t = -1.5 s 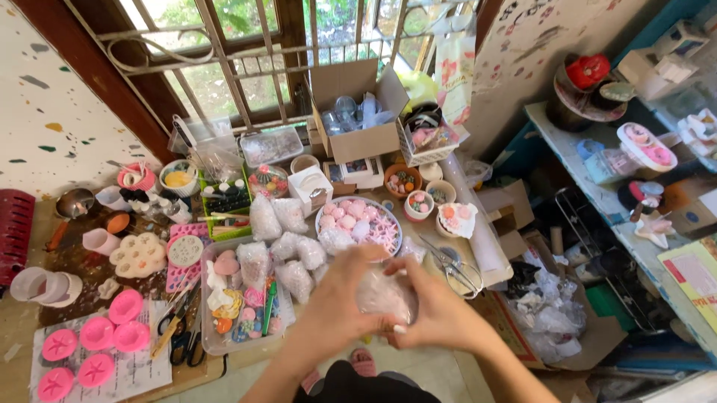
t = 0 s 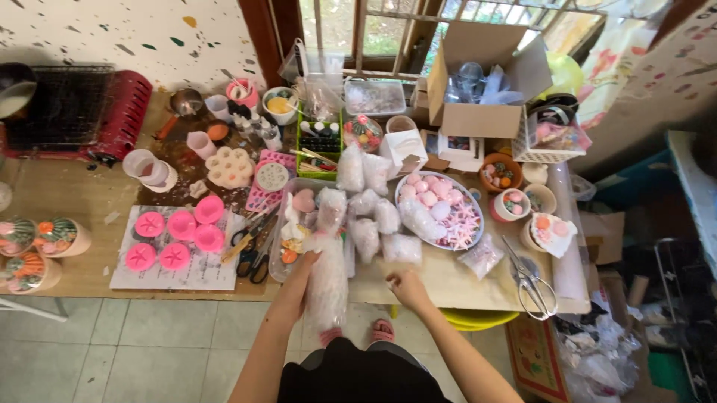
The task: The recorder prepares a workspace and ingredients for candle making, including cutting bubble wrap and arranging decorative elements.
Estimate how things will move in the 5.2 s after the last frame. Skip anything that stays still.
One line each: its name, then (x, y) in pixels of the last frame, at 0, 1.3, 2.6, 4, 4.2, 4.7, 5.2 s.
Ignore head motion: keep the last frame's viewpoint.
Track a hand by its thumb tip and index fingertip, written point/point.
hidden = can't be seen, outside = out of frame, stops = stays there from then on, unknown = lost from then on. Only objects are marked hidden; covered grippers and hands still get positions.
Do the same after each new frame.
bubble-wrapped bundle: (326, 282) (339, 309) (449, 322) (459, 313) (438, 315) (457, 258) (355, 250)
left hand: (316, 254)/(324, 251) (326, 274)/(333, 264) (449, 284)/(447, 273) (472, 314)/(458, 282) (466, 296)/(449, 265) (419, 248)/(429, 209) (337, 239)/(319, 219)
right hand: (389, 286)/(384, 279) (390, 291)/(388, 289) (489, 290)/(503, 264) (476, 280)/(468, 270) (471, 295)/(462, 281) (467, 294)/(471, 256) (415, 297)/(412, 296)

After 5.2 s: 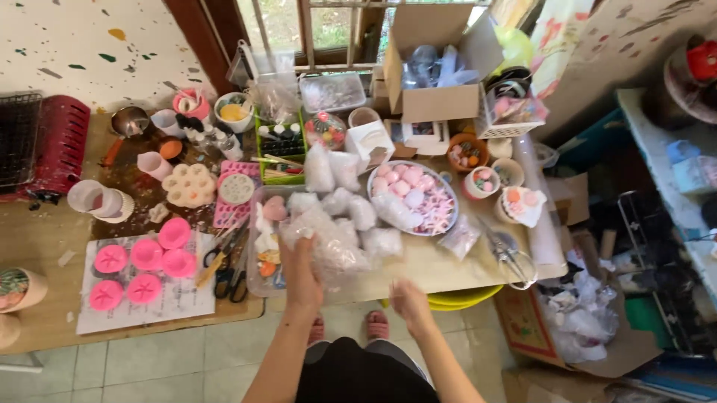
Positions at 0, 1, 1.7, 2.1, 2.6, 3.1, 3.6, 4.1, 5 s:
bubble-wrapped bundle: (327, 246) (300, 262) (343, 316) (382, 344) (430, 375) (433, 378) (425, 374) (414, 379) (417, 265)
strip of clear tape: hidden (358, 310) (328, 402) (404, 316) (426, 331) (445, 343) (425, 333) hidden hidden
left hand: (306, 238)/(287, 219) (284, 255)/(285, 218) (342, 297)/(355, 285) (379, 317)/(400, 305) (410, 389)/(416, 338) (408, 397)/(415, 342) (405, 389)/(411, 335) (402, 396)/(409, 356) (318, 292)/(315, 287)
right hand: (396, 283)/(393, 282) (358, 306)/(360, 303) outside/(379, 397) (411, 327)/(439, 304) (470, 313)/(451, 280) (449, 306)/(447, 314) (422, 310)/(419, 318) (392, 343)/(382, 323) (414, 258)/(428, 264)

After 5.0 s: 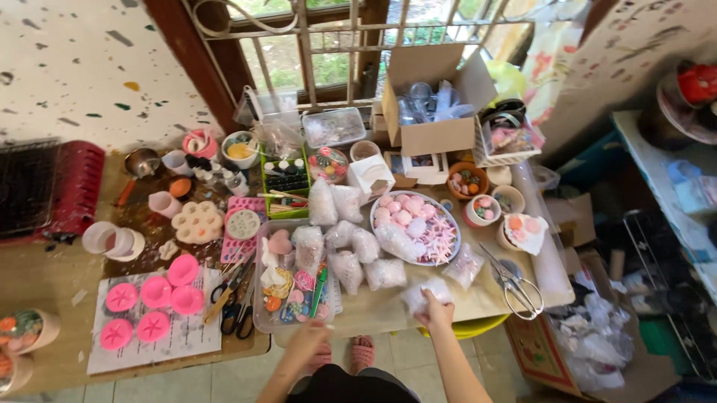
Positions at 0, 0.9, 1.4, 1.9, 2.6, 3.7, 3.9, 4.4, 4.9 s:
plastic cup of pink wax: (104, 238) (104, 238) (104, 238) (104, 238) (113, 264) (138, 255) (139, 256) (120, 257) (124, 256)
left hand: (328, 330)/(324, 325) (230, 361)/(232, 360) outside outside (108, 286)/(91, 265) (105, 281)/(101, 252) (107, 283)/(103, 253) (84, 275)/(71, 251) (92, 283)/(77, 257)

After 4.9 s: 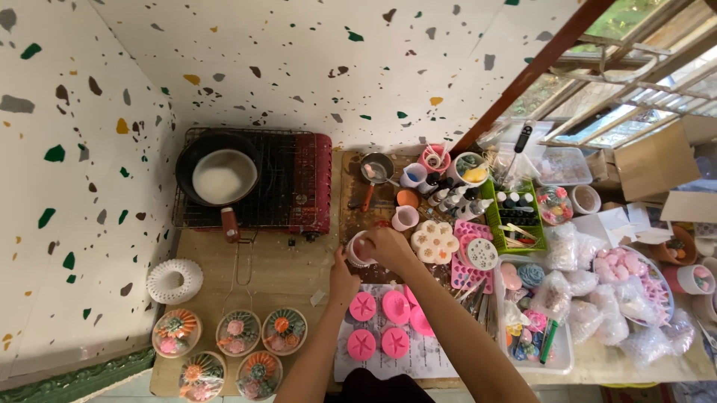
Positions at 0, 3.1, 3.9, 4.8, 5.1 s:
small dark dye bottle: hidden (501, 233) (421, 299) (408, 319) (403, 312)
left hand: (354, 274)/(341, 245) (328, 318)/(329, 313) (426, 312)/(421, 293) (395, 315)/(396, 308) (396, 317)/(401, 309)
right hand: (369, 244)/(366, 241) (517, 226)/(510, 227) (434, 282)/(428, 293) (422, 323)/(419, 313) (422, 318)/(417, 310)

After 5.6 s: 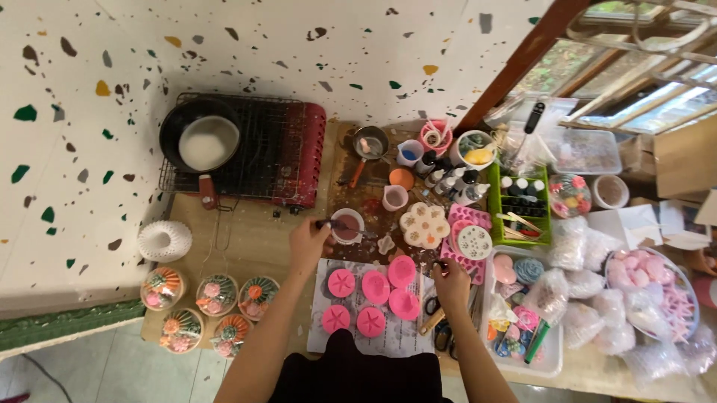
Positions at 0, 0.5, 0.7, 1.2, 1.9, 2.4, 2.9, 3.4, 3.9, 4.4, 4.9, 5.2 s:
small dark dye bottle: (329, 224) (328, 220) (329, 220) (329, 222) (328, 221) (329, 221) (328, 220) (328, 220) (327, 220) (326, 221) (311, 233) (309, 244)
thin stirring stick: (361, 233) (361, 233) (361, 233) (361, 233) (356, 231) (357, 230) (356, 229) (356, 229) (357, 229) (355, 229) (346, 233) (342, 238)
left hand: (327, 224)/(326, 224) (335, 223)/(329, 225) (335, 223)/(330, 225) (336, 224)/(330, 224) (336, 222)/(329, 222) (335, 222)/(329, 223) (335, 221)/(329, 223) (335, 221)/(328, 221) (335, 221)/(329, 222) (333, 221)/(328, 222) (301, 234)/(313, 236) (298, 245)/(308, 248)
right hand: (438, 264)/(442, 258) (427, 260)/(435, 251) (427, 260)/(436, 251) (375, 249)/(381, 231) (364, 236)/(362, 227) (364, 236)/(361, 228) (364, 235)/(361, 227) (363, 237)/(361, 227) (363, 237)/(360, 227) (360, 237)/(357, 227) (350, 235)/(350, 232) (343, 240)/(341, 237)

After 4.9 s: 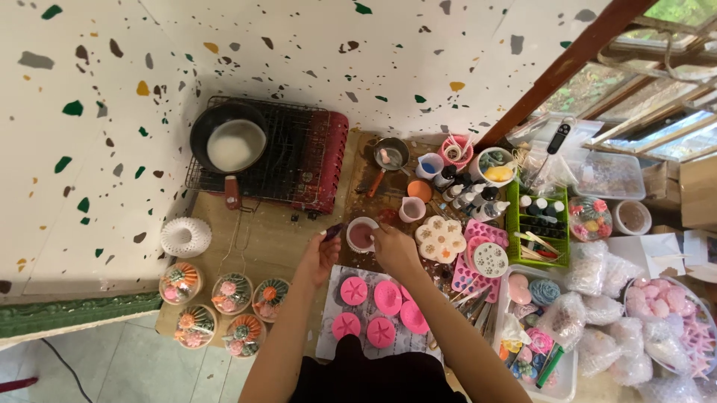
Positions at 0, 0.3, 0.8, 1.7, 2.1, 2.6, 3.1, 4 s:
small dark dye bottle: (332, 233) (330, 243) (327, 253) (329, 260) (331, 259) (330, 257) (322, 252) (318, 254)
left hand: (322, 233)/(333, 236) (320, 244)/(329, 247) (317, 255)/(327, 257) (319, 261)/(329, 264) (321, 261)/(331, 264) (319, 257)/(330, 262) (312, 254)/(321, 259) (307, 257)/(317, 259)
right hand: (374, 238)/(374, 235) (367, 243)/(365, 239) (364, 246)/(360, 239) (363, 241)/(365, 240) (366, 236)/(367, 234) (376, 236)/(374, 228) (376, 254)/(372, 248) (367, 236)/(367, 232)

